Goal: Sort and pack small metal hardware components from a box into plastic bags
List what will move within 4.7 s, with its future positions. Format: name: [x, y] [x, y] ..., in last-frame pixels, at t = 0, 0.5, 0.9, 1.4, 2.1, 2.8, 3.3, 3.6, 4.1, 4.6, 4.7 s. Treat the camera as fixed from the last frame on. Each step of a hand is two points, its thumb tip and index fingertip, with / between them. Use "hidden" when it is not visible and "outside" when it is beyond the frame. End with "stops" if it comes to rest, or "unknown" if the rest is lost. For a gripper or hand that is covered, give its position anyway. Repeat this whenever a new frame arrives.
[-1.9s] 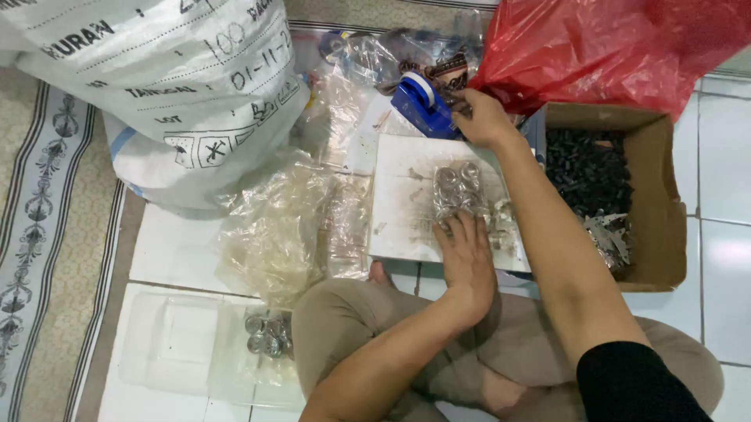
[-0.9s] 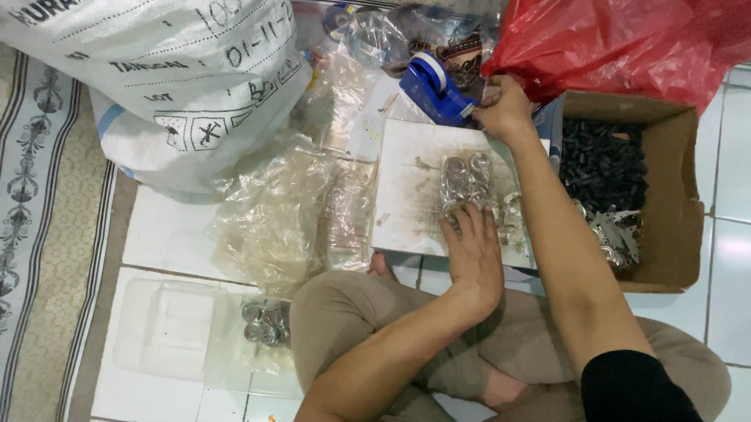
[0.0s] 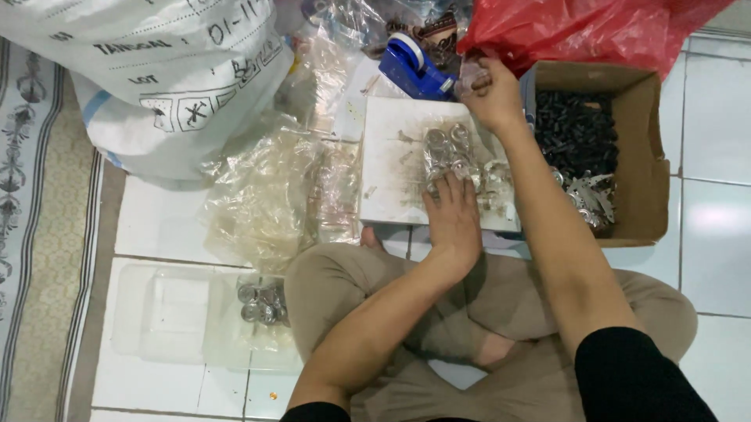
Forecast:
clear plastic packet of metal discs: [448, 150] [447, 146] [449, 144] [450, 145] [453, 150] [457, 166] [473, 171] [466, 172] stops
left hand: [466, 211]/[466, 180] [465, 213]/[464, 186] [469, 214]/[464, 185] [466, 214]/[465, 185] [469, 194]/[460, 176] [433, 151]/[438, 149] [446, 177]/[423, 153] [468, 187]/[466, 152] [461, 190]/[451, 152] [431, 171]/[428, 164] [430, 172]/[427, 166]
right hand: [460, 91]/[475, 62] [460, 165]/[477, 140] [462, 162]/[471, 142] [461, 163]/[483, 147] [499, 173]/[507, 163] [476, 169]/[482, 167] [501, 154]/[526, 126] [461, 188]/[473, 153] [465, 186]/[483, 151] [487, 158]/[489, 155] [488, 158]/[491, 153]

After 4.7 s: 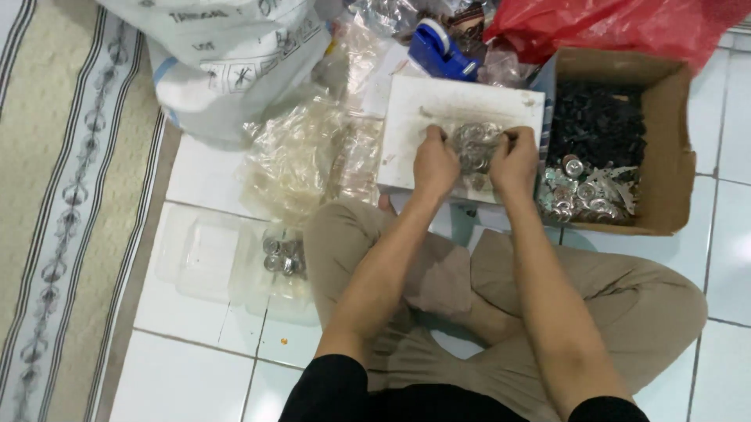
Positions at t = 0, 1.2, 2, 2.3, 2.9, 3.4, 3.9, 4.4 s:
clear plastic packet of metal discs: [478, 147] [265, 257] [283, 256] stops
bunch of round metal discs: hidden hidden hidden hidden hidden hidden [607, 176] [475, 133]
bunch of round metal discs: hidden hidden hidden hidden hidden hidden [627, 181] [492, 139]
left hand: [445, 143]/[443, 138] [294, 288]/[272, 266] [446, 207]/[449, 179] [553, 205]/[564, 190] [593, 209]/[594, 203] [590, 212]/[603, 205] [618, 185]/[626, 171] [481, 145]/[487, 122]
right hand: [503, 135]/[507, 131] [289, 263]/[287, 260] [456, 173]/[453, 159] [616, 194]/[617, 174] [616, 210]/[615, 206] [611, 218]/[608, 214] [628, 184]/[625, 176] [484, 143]/[481, 130]

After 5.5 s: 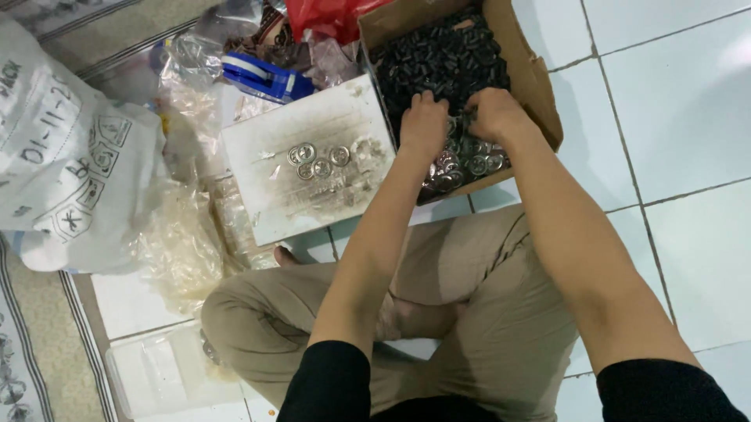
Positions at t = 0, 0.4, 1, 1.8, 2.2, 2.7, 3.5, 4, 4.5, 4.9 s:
small stack of metal discs: hidden hidden hidden [443, 121] [349, 151] [325, 168] stops
small stack of metal discs: hidden hidden hidden [470, 128] [384, 134] [326, 139] stops
round metal disc: hidden hidden hidden hidden hidden hidden hidden hidden [488, 140] [449, 125]
left hand: [437, 118]/[440, 110] [441, 119]/[447, 113] [443, 142]/[453, 137] [448, 148]/[452, 140] [348, 160]/[346, 144] [296, 163]/[280, 140] [454, 162]/[453, 166] [456, 162]/[460, 159] [458, 162]/[461, 156] [420, 129]/[430, 118]
right hand: [472, 122]/[467, 110] [476, 121]/[473, 110] [483, 133]/[477, 127] [471, 134]/[479, 128] [387, 146]/[393, 139] [332, 141]/[325, 133] [489, 163]/[476, 145] [484, 159]/[480, 148] [492, 139]/[492, 133] [452, 123]/[453, 116]

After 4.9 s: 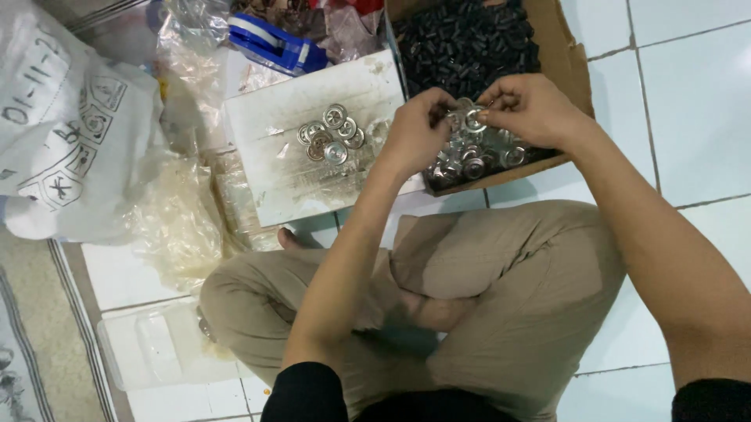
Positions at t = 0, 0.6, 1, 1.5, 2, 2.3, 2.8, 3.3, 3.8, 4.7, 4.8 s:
small clear plastic bag: hidden hidden hidden hidden hidden hidden hidden hidden hidden [46, 301] [27, 318]
round metal disc: [452, 118] [313, 146] [314, 159] [314, 159] hidden hidden hidden hidden hidden hidden hidden
round metal disc: [474, 118] [341, 125] [331, 149] [331, 149] hidden hidden hidden hidden hidden hidden hidden
round metal disc: hidden hidden hidden hidden [446, 86] [354, 121] hidden hidden hidden hidden hidden
left hand: [445, 121]/[457, 110] [297, 141]/[298, 126] [404, 151]/[413, 142] [446, 144]/[447, 134] [299, 156]/[295, 145] [315, 144]/[296, 125] [323, 142]/[301, 117] [248, 151]/[231, 151] [164, 227]/[128, 232] outside outside
right hand: [479, 118]/[480, 110] [335, 125]/[339, 109] [483, 106]/[486, 86] [459, 111]/[473, 105] [455, 82]/[455, 73] [364, 118]/[361, 106] [331, 157]/[310, 123] [329, 159]/[320, 114] [323, 160]/[321, 116] [316, 167]/[317, 119] [317, 169]/[319, 123]

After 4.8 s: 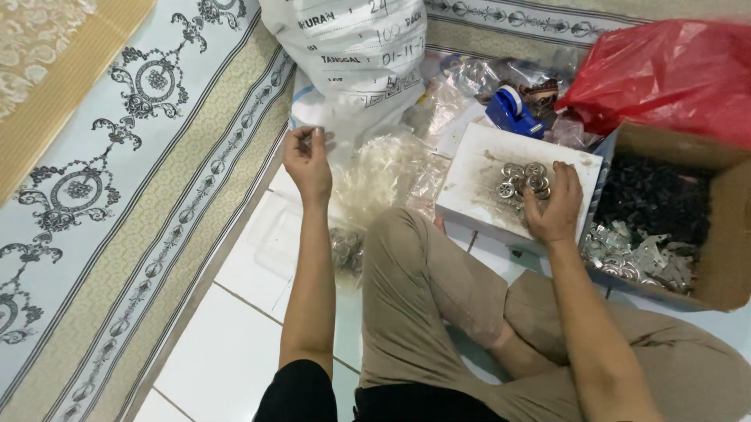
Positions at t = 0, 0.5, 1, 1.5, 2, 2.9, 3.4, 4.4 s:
small clear plastic bag: [336, 148] [444, 209] [497, 205] [491, 198] [484, 190] [481, 187] [482, 180] [486, 178]
left hand: [322, 129]/[320, 128] [440, 184]/[438, 182] [476, 177]/[469, 169] [498, 222]/[490, 221] [486, 225]/[487, 216] [489, 226]/[481, 228] [468, 211]/[467, 194] [484, 196]/[485, 191]
right hand: [526, 191]/[555, 164] [518, 192]/[493, 195] [528, 215]/[536, 212] [508, 225]/[518, 205] [519, 218]/[523, 201] [509, 222]/[511, 226] [502, 211]/[508, 200] [534, 205]/[528, 189]

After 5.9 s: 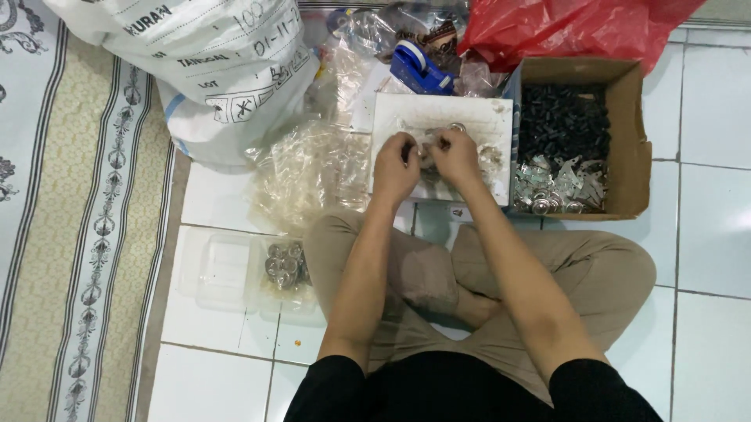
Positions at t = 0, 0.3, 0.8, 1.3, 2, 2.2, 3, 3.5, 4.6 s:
small clear plastic bag: [408, 136] [390, 131] [389, 134] [397, 139] [402, 136] [404, 134] [406, 130] [407, 129] [414, 130]
left hand: [415, 150]/[415, 146] [408, 153]/[406, 147] [412, 153]/[412, 149] [427, 157]/[426, 151] [429, 155]/[429, 149] [426, 150]/[425, 147] [412, 142]/[414, 135] [420, 140]/[417, 137] [414, 140]/[411, 136]
right hand: [430, 149]/[433, 141] [441, 141]/[436, 112] [436, 151]/[444, 131] [457, 136]/[461, 127] [440, 143]/[439, 131] [437, 147]/[445, 129] [444, 152]/[443, 141] [476, 131]/[476, 121] [444, 156]/[441, 151]

